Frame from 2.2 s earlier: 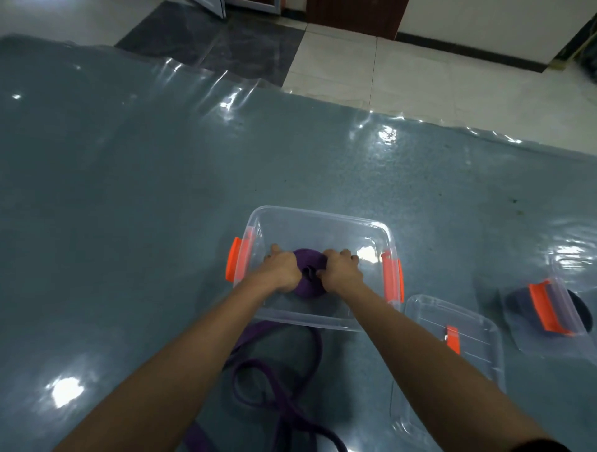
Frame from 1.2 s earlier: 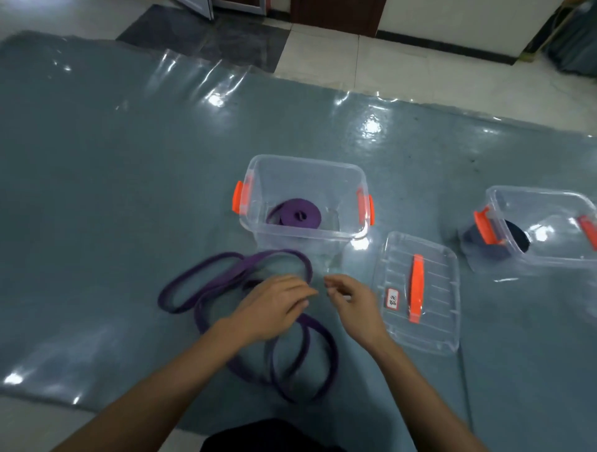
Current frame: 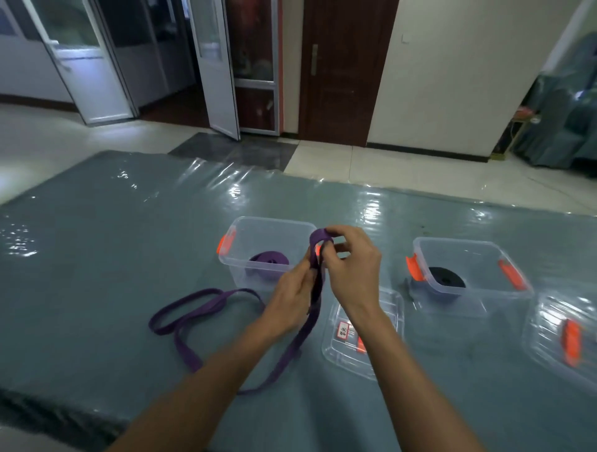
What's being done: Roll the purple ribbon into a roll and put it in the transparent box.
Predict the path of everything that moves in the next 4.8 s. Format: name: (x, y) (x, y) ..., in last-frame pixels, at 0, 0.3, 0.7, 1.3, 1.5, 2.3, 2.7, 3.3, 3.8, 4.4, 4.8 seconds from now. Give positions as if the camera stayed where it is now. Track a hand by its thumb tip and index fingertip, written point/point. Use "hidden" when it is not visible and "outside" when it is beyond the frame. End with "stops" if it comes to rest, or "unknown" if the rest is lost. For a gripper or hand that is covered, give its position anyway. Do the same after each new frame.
long purple ribbon: (280, 326) (284, 330) (265, 318) (236, 297) (230, 291) (238, 279) (237, 286) (232, 281) (222, 278) (249, 273) (268, 261)
left hand: (314, 268)/(321, 244) (328, 273)/(338, 255) (302, 256)/(310, 263) (244, 235)/(257, 235) (239, 235)/(244, 236) (237, 238)/(241, 241) (238, 254)/(245, 246) (230, 245)/(233, 235) (231, 243)/(232, 232) (242, 258)/(246, 253) (262, 253)/(266, 237)
right hand: (327, 243)/(324, 230) (342, 247)/(341, 234) (335, 261)/(326, 232) (271, 232)/(274, 229) (256, 224)/(257, 222) (243, 239)/(239, 241) (238, 260)/(231, 247) (232, 249)/(235, 239) (237, 253)/(235, 238) (244, 262)/(242, 249) (272, 260)/(274, 245)

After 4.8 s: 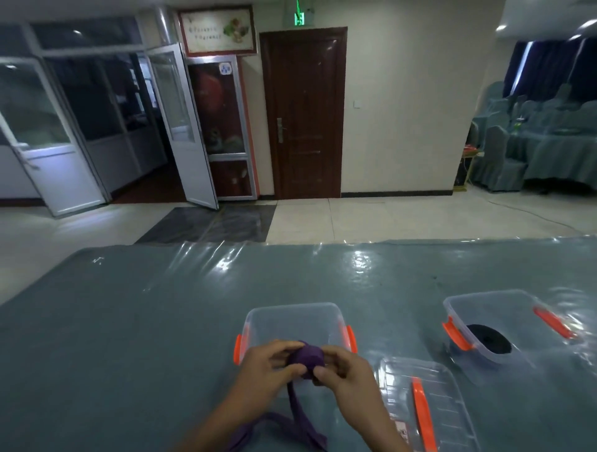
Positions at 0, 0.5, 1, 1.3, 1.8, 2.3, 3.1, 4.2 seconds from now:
long purple ribbon: (303, 368) (315, 380) (326, 366) (323, 365) (334, 348) (340, 361) (326, 367) (328, 367)
left hand: (304, 370)/(305, 348) (314, 371)/(319, 356) (321, 357)/(327, 338) (321, 356)/(329, 344) (327, 345)/(337, 326) (331, 354)/(331, 335) (320, 365)/(321, 344) (315, 362)/(317, 353)
right hand: (318, 375)/(315, 355) (328, 379)/(325, 357) (341, 364)/(339, 347) (332, 364)/(326, 347) (340, 347)/(344, 326) (352, 356)/(355, 337) (338, 371)/(337, 348) (343, 369)/(337, 348)

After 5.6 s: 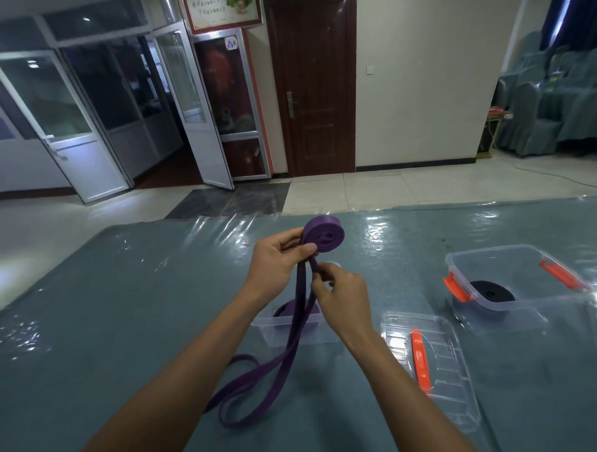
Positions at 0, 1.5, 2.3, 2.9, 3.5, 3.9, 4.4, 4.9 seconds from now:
long purple ribbon: (319, 242) (273, 249) (316, 298) (314, 302) (316, 299) (312, 303) (320, 295) (326, 292)
left hand: (312, 248)/(312, 230) (261, 255)/(264, 244) (305, 300)/(307, 285) (308, 303)/(313, 284) (310, 299)/(313, 282) (306, 305)/(311, 292) (309, 299)/(314, 283) (313, 295)/(312, 276)
right hand: (318, 273)/(312, 266) (310, 343)/(306, 324) (326, 302)/(322, 287) (325, 302)/(318, 283) (322, 307)/(319, 286) (323, 310)/(324, 288) (329, 302)/(331, 281) (337, 296)/(338, 281)

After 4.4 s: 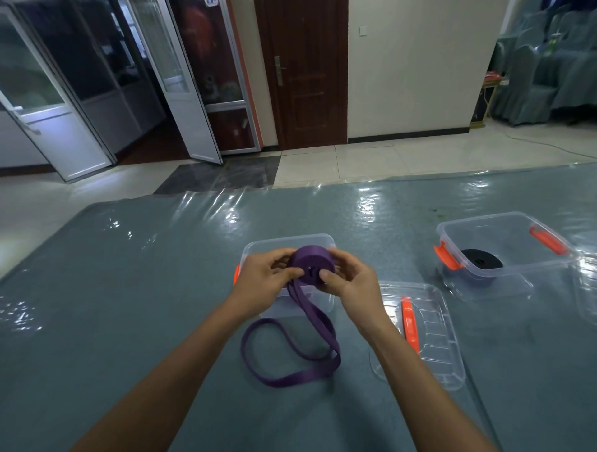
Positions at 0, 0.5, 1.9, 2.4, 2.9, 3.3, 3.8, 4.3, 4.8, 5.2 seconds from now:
long purple ribbon: (312, 267) (317, 263) (309, 283) (315, 273) (317, 273) (312, 279) (310, 285) (302, 282) (305, 275) (314, 246)
left hand: (301, 271)/(306, 254) (304, 267)/(303, 248) (300, 284)/(304, 268) (300, 276)/(304, 261) (302, 272)/(301, 254) (302, 277)/(303, 257) (302, 285)/(304, 268) (294, 278)/(296, 263) (294, 276)/(294, 256) (298, 249)/(298, 228)
right hand: (321, 272)/(323, 251) (329, 267)/(330, 252) (317, 287)/(315, 261) (323, 277)/(327, 249) (323, 280)/(327, 259) (324, 281)/(321, 264) (317, 283)/(314, 268) (317, 284)/(319, 266) (324, 282)/(325, 259) (314, 341)/(311, 296)

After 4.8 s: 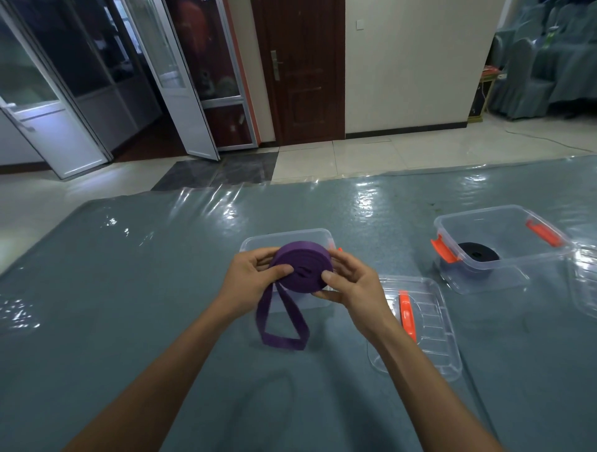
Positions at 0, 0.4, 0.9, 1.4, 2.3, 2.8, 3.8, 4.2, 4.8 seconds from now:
long purple ribbon: (302, 268) (311, 240) (305, 217) (299, 233) (294, 284) (314, 274) (309, 268) (315, 287) (311, 285)
left hand: (291, 270)/(291, 250) (295, 242)/(295, 222) (289, 218)/(287, 198) (288, 239)/(283, 216) (289, 282)/(291, 272) (300, 272)/(300, 256) (295, 268)/(298, 251) (307, 276)/(312, 264) (304, 272)/(308, 259)
right hand: (321, 275)/(322, 253) (312, 335)/(309, 290) (308, 332)/(303, 322) (351, 304)/(350, 309) (310, 292)/(296, 264) (323, 277)/(317, 248) (317, 277)/(314, 240) (319, 291)/(304, 255) (316, 292)/(305, 250)

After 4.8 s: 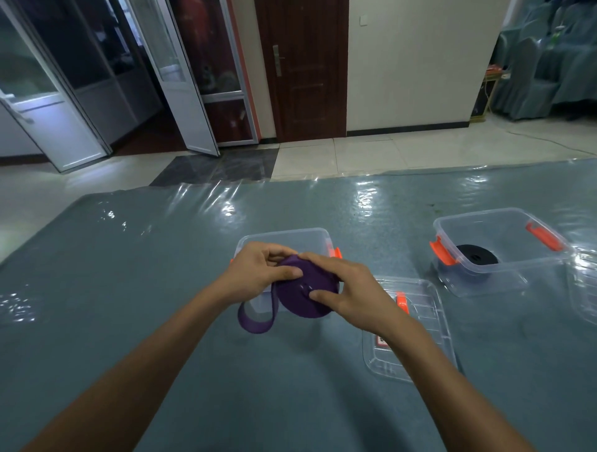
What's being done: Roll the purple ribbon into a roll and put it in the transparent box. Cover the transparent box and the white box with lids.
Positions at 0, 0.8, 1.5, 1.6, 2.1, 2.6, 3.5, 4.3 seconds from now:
long purple ribbon: (306, 287) (303, 277) (302, 271) (299, 278) (291, 282) (286, 272) (293, 282) (286, 279)
left hand: (299, 274)/(303, 260) (287, 264)/(290, 254) (279, 259)/(286, 251) (276, 262)/(283, 257) (277, 260)/(283, 259) (272, 256)/(280, 254) (279, 269)/(272, 271) (376, 337)/(376, 326)
right hand: (311, 294)/(301, 251) (305, 282)/(315, 248) (309, 269)/(314, 238) (301, 276)/(310, 245) (283, 299)/(295, 251) (275, 273)/(287, 252) (293, 270)/(296, 251) (432, 361)/(430, 347)

